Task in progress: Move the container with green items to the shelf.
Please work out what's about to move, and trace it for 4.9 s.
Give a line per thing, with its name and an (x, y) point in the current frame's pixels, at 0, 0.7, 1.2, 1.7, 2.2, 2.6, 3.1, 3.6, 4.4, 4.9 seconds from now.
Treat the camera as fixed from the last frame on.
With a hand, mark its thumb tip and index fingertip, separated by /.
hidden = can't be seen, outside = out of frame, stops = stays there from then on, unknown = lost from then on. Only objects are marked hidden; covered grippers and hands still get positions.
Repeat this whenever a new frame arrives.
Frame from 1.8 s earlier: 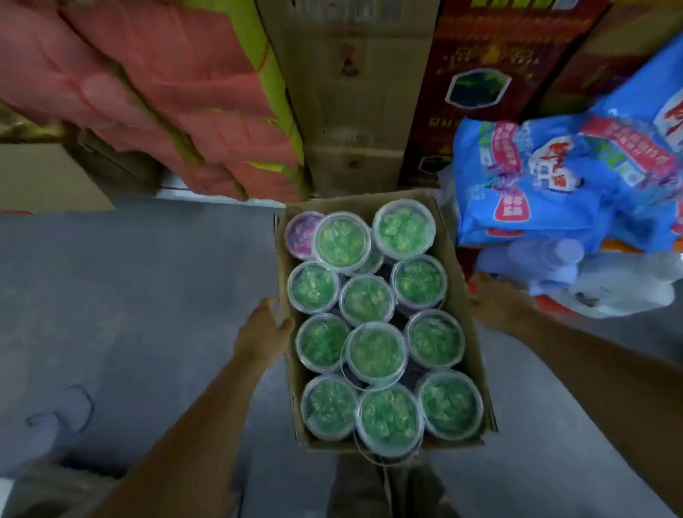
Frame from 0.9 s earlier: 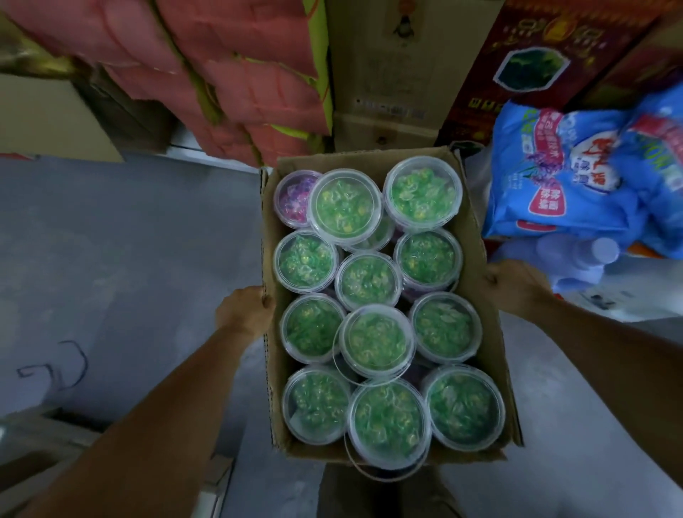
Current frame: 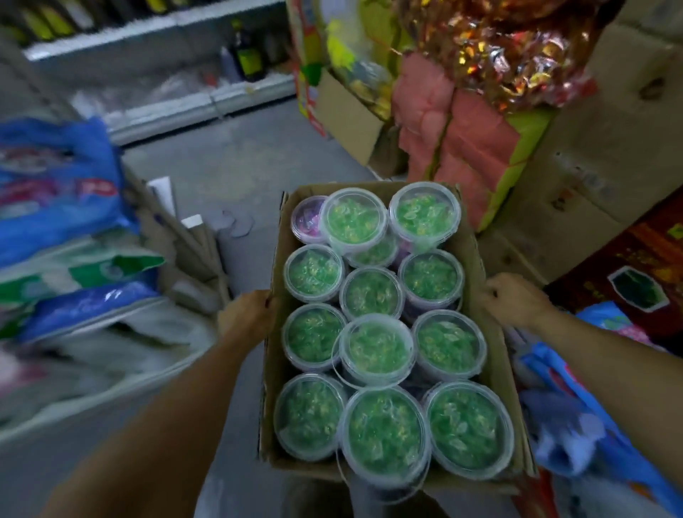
cardboard box of tubs: (386, 336) (141, 498) outside outside outside hidden hidden hidden outside outside
clear tub of green pods: (424, 216) (60, 332) outside outside hidden hidden hidden hidden outside outside
clear tub of green pods: (353, 221) outside outside outside hidden hidden hidden hidden outside outside
clear tub of green pods: (385, 436) outside outside outside outside hidden hidden hidden outside outside
clear tub of green pods: (377, 350) outside outside outside outside hidden hidden hidden outside outside
clear tub of green pods: (311, 417) outside outside outside hidden hidden hidden hidden outside outside
clear tub of green pods: (372, 294) (87, 457) outside outside outside hidden hidden hidden outside outside
left hand: (274, 294)/(270, 311) outside outside outside unknown
right hand: (482, 296)/(502, 308) (218, 332)/(226, 333) outside outside outside outside outside outside outside outside

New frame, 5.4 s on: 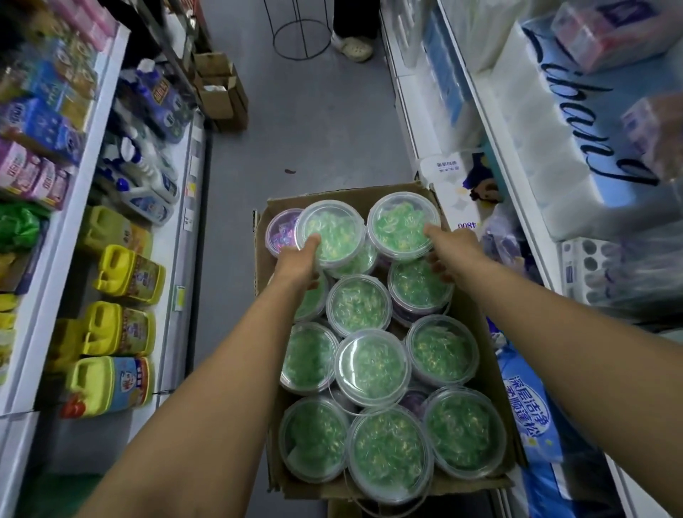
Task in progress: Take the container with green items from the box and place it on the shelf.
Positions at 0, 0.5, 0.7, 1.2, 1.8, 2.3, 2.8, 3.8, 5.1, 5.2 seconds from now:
clear tub of green pods: (403, 226) (442, 228) (485, 230) outside hidden hidden hidden hidden hidden hidden
clear tub of green pods: (330, 235) (323, 250) (332, 255) (442, 350) hidden hidden hidden hidden hidden hidden
left hand: (313, 232)/(310, 248) (312, 253)/(309, 258) (313, 260)/(307, 255) (384, 376)/(389, 306) unknown
right hand: (426, 222)/(431, 242) (470, 227)/(463, 233) (534, 238)/(516, 241) unknown

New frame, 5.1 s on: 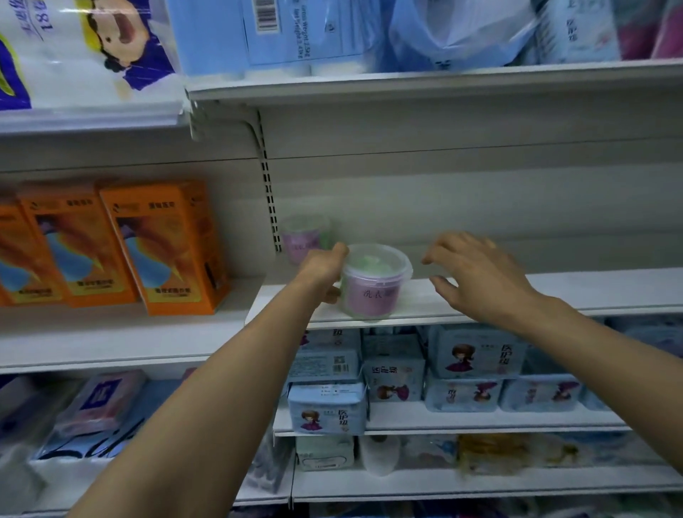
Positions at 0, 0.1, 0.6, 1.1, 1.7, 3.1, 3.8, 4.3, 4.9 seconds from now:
clear tub of green pods: (374, 281) (374, 283) (368, 278) (362, 243) (360, 240) hidden hidden hidden (366, 236)
left hand: (343, 247)/(343, 262) (343, 249)/(342, 259) (309, 250)/(299, 222) (305, 247)/(302, 239) (293, 249)/(287, 226) outside outside outside outside
right hand: (435, 275)/(425, 258) (425, 273)/(413, 256) (378, 273)/(367, 258) (368, 235)/(363, 235) (363, 237)/(358, 215) outside outside outside outside

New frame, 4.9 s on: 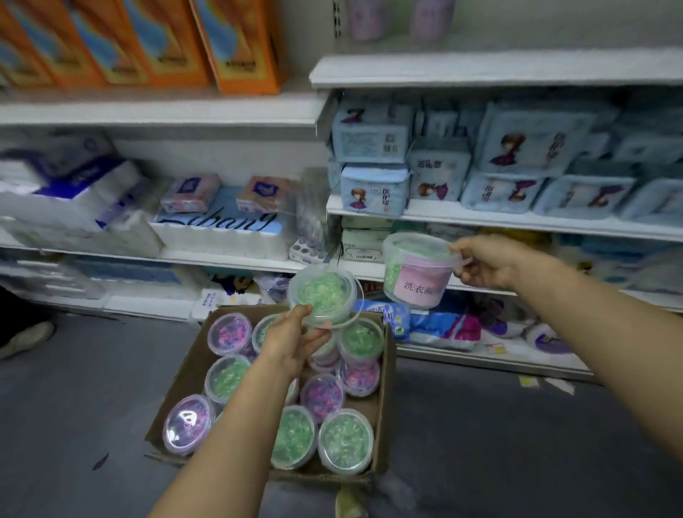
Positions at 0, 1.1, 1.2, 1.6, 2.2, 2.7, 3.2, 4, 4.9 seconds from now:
clear tub of green pods: (418, 270) (524, 32) (522, 37) (515, 25) (500, 12) (499, 7) (505, 5) (505, 5) outside
clear tub of green pods: (323, 296) (395, 39) (404, 30) (414, 11) outside outside outside (621, 4) (630, 8)
left hand: (312, 309)/(306, 308) (378, 40)/(375, 47) (387, 27)/(383, 36) outside/(389, 28) outside outside outside/(413, 3) outside/(600, 16) outside
right hand: (447, 250)/(451, 255) outside/(559, 13) (562, 2)/(551, 19) (520, 3)/outside outside outside outside outside outside

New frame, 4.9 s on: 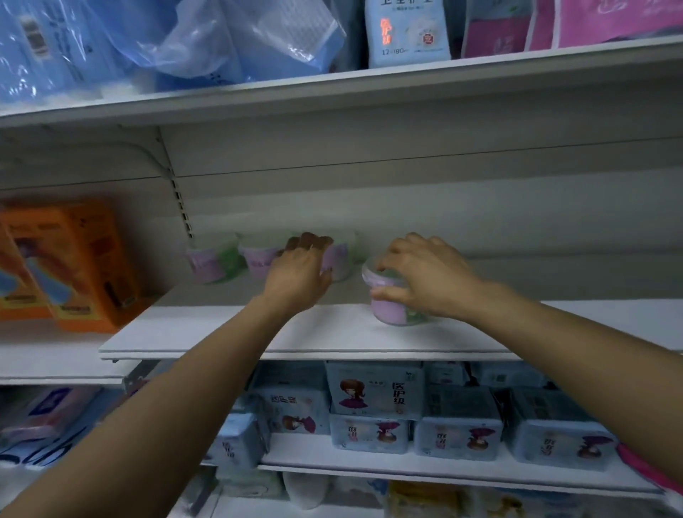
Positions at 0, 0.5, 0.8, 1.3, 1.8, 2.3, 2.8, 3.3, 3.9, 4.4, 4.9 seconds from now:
clear tub of green pods: (397, 290) (405, 260) (398, 253) stops
left hand: (328, 267)/(328, 234) (320, 252)/(327, 234) (321, 252)/(327, 237) (325, 263)/(323, 235) (240, 394)/(233, 339) outside outside outside outside outside outside
right hand: (371, 285)/(372, 263) (425, 257)/(405, 247) (420, 247)/(403, 241) (407, 251)/(397, 233) (350, 359)/(355, 312) outside outside outside outside outside outside

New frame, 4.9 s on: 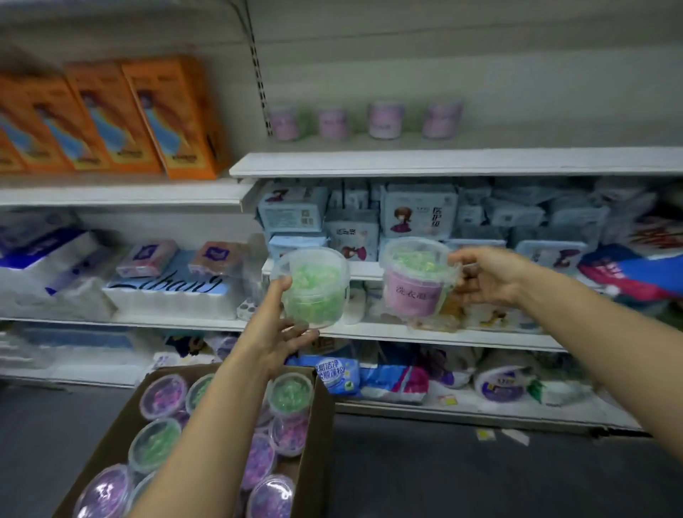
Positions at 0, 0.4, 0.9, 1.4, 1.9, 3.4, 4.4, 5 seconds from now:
clear tub of green pods: (417, 278) (379, 216) (292, 151) (274, 140) (260, 132) (265, 127) (271, 129) (270, 129)
clear tub of green pods: (313, 286) (270, 235) (192, 180) (182, 168) (183, 162) (320, 138) (324, 128) (323, 125)
left hand: (294, 282)/(295, 294) (251, 229)/(251, 246) (179, 173)/(193, 194) (172, 168)/(182, 183) (173, 160)/(182, 179) (309, 114)/(310, 154) (269, 136)/(268, 115) (269, 140)/(268, 114)
right hand: (445, 263)/(448, 267) (407, 200)/(410, 205) (318, 138)/(318, 140) (286, 107)/(303, 109) (255, 126)/(262, 120) (380, 117)/(381, 105) (320, 129)/(331, 122) (324, 113)/(322, 110)

